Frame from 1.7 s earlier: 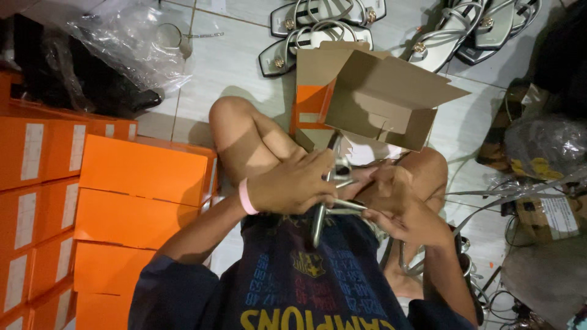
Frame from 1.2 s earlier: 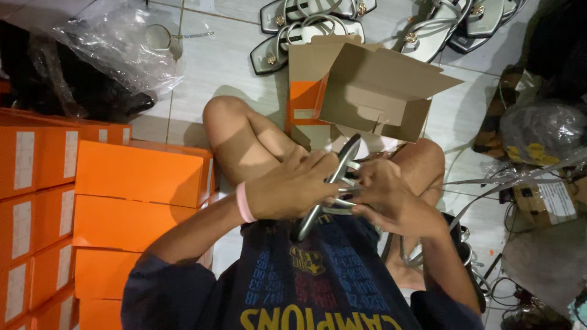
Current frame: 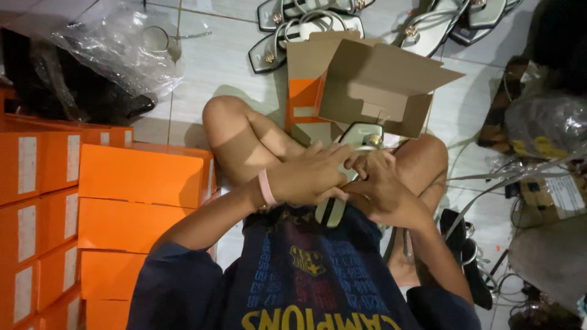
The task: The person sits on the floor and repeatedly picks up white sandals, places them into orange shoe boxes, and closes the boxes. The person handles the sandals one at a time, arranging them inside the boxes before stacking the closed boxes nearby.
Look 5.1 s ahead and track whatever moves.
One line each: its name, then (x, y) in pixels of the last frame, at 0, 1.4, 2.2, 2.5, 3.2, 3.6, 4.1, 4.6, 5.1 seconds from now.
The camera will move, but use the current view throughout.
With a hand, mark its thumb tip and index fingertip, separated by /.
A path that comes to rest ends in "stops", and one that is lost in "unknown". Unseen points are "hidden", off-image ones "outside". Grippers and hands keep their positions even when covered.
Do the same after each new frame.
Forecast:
white strappy sandal: (349, 174) (336, 168) (335, 166) (321, 177) (327, 186) (319, 158) (299, 160) (277, 135) (281, 129)
white strappy sandal: (256, 202) (256, 202) (256, 202) (256, 202) (256, 202) (256, 202) (256, 202) (256, 202) (280, 187)
left hand: (347, 204)/(342, 191) (337, 187)/(335, 179) (341, 192)/(341, 176) (328, 191)/(324, 183) (324, 197)/(316, 191) (325, 180)/(327, 172) (286, 176)/(285, 166) (252, 167)/(239, 143) (283, 135)/(287, 128)
right hand: (353, 204)/(346, 192) (369, 199)/(368, 195) (351, 193)/(348, 187) (350, 198)/(350, 193) (351, 200)/(349, 192) (338, 191)/(334, 178) (313, 176)/(309, 171) (311, 160)/(306, 153) (311, 185)/(299, 167)

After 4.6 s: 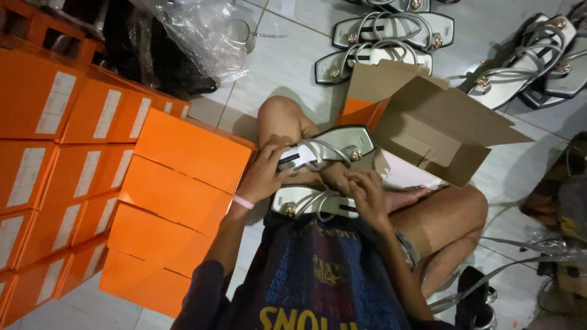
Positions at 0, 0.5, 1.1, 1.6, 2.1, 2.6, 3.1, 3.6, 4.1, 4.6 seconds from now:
white strappy sandal: (326, 149) (331, 146) (323, 146) (324, 145) (298, 150) (388, 200) (401, 148) (396, 145) (397, 137) (397, 137)
white strappy sandal: (314, 203) (323, 200) (315, 202) (399, 180) (381, 147) (381, 154) hidden hidden hidden hidden
left hand: (292, 173)/(288, 146) (332, 152)/(336, 146) (320, 151)/(326, 147) (299, 174)/(293, 135) (277, 173)/(275, 158) (344, 219)/(357, 183) (356, 149)/(378, 123) (350, 143)/(356, 125) (349, 146)/(348, 126) (363, 145)/(353, 124)
right hand: (350, 183)/(347, 174) (341, 206)/(335, 185) (327, 204)/(325, 188) (429, 209)/(433, 192) (392, 140)/(390, 129) (419, 206)/(431, 188) (427, 148)/(446, 132) (424, 161)/(440, 140) (409, 168)/(428, 132) (405, 154)/(440, 125)

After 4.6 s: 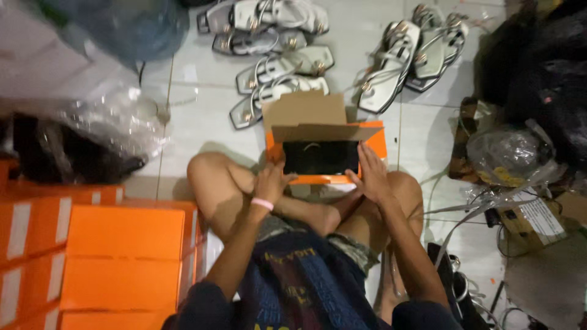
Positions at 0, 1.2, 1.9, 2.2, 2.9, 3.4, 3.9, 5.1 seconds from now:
orange shoe box: (320, 156) (304, 157) (314, 162) (319, 159) (324, 157) (323, 159) (323, 158) (314, 148)
left hand: (302, 172)/(287, 157) (301, 163)/(289, 140) (314, 177)/(322, 164) (304, 177)/(318, 163) (295, 176)/(312, 161) (321, 188)/(320, 185) (324, 172)/(314, 162) (338, 161)/(337, 156)
right hand: (339, 167)/(355, 133) (312, 117)/(295, 88) (341, 181)/(327, 160) (342, 178)/(322, 161) (340, 181)/(325, 162) (323, 187)/(318, 181) (322, 175)/(330, 163) (335, 165)/(329, 142)

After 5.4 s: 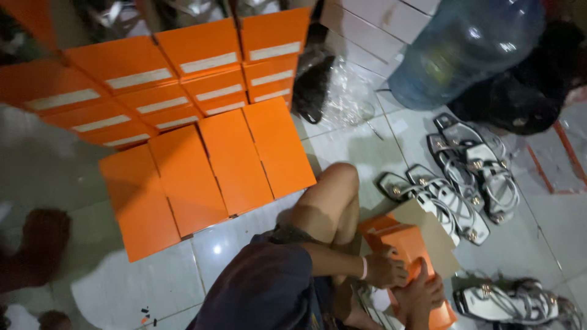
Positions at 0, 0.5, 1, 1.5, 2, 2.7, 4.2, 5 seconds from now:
orange shoe box: (405, 259) (401, 256) (339, 184) (281, 136) (274, 146) stops
orange shoe box: (438, 314) (438, 314) (438, 314) (438, 314) (408, 279) (429, 281) (412, 286) (401, 286)
left hand: (406, 287)/(408, 285) (374, 287)/(385, 267) (327, 181)/(309, 158) (264, 124)/(258, 125) (378, 259)/(393, 263) (394, 284)/(414, 296) (395, 275)/(409, 256) (383, 196)/(382, 213)
right hand: (385, 274)/(426, 249) (387, 265)/(426, 248) (339, 250)/(366, 216) (342, 259)/(344, 248) (342, 278)/(349, 269) (362, 289)/(398, 287) (409, 297)/(417, 294) (404, 308)/(413, 327)

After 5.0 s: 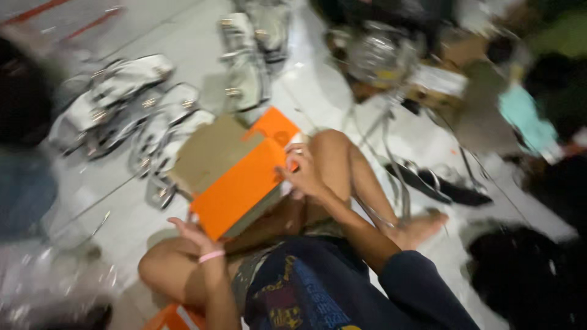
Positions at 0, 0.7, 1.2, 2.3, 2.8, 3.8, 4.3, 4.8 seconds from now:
orange shoe box: (240, 191) (241, 173) (240, 186) stops
white strappy sandal: (124, 87) (124, 87) (124, 87) (176, 65) (162, 58) stops
white strappy sandal: (56, 139) (56, 139) (56, 139) (56, 139) (80, 138) (197, 59) (185, 60) (171, 60)
white strappy sandal: (127, 124) (127, 124) (127, 124) (127, 124) (127, 124) (127, 124) (125, 154) (90, 115)
left hand: (162, 213)/(189, 195) (137, 205)/(130, 224) (172, 216)/(152, 237) (185, 221)/(162, 242) (183, 224)/(165, 244) (190, 220)/(168, 241) (180, 228)/(164, 250) (187, 219)/(164, 238)
right hand: (268, 167)/(281, 156) (299, 163)/(298, 149) (213, 113)/(182, 76) (205, 79)/(174, 30) (122, 131)/(94, 102) (200, 65)/(195, 29) (161, 143)/(132, 123) (162, 101)/(126, 78)

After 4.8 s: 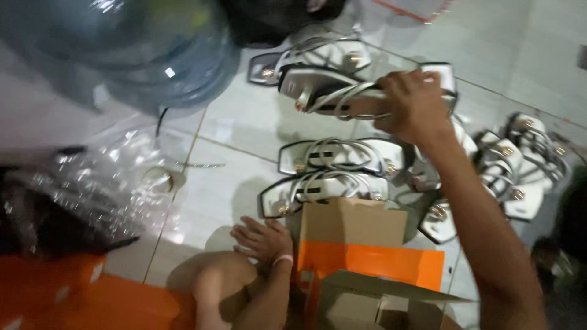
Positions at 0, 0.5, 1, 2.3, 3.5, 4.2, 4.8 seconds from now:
white strappy sandal: (344, 95) outside outside outside outside outside outside
left hand: (265, 212)/(234, 207) (263, 196)/(233, 194) (280, 181)/(247, 172) outside/(297, 291) (286, 252)/(293, 240) (317, 239)/(326, 224) (317, 222)/(321, 208)
right hand: (376, 123)/(382, 81) outside outside/(398, 307) outside/(371, 306) outside outside/(379, 322) (367, 321)/(364, 305)

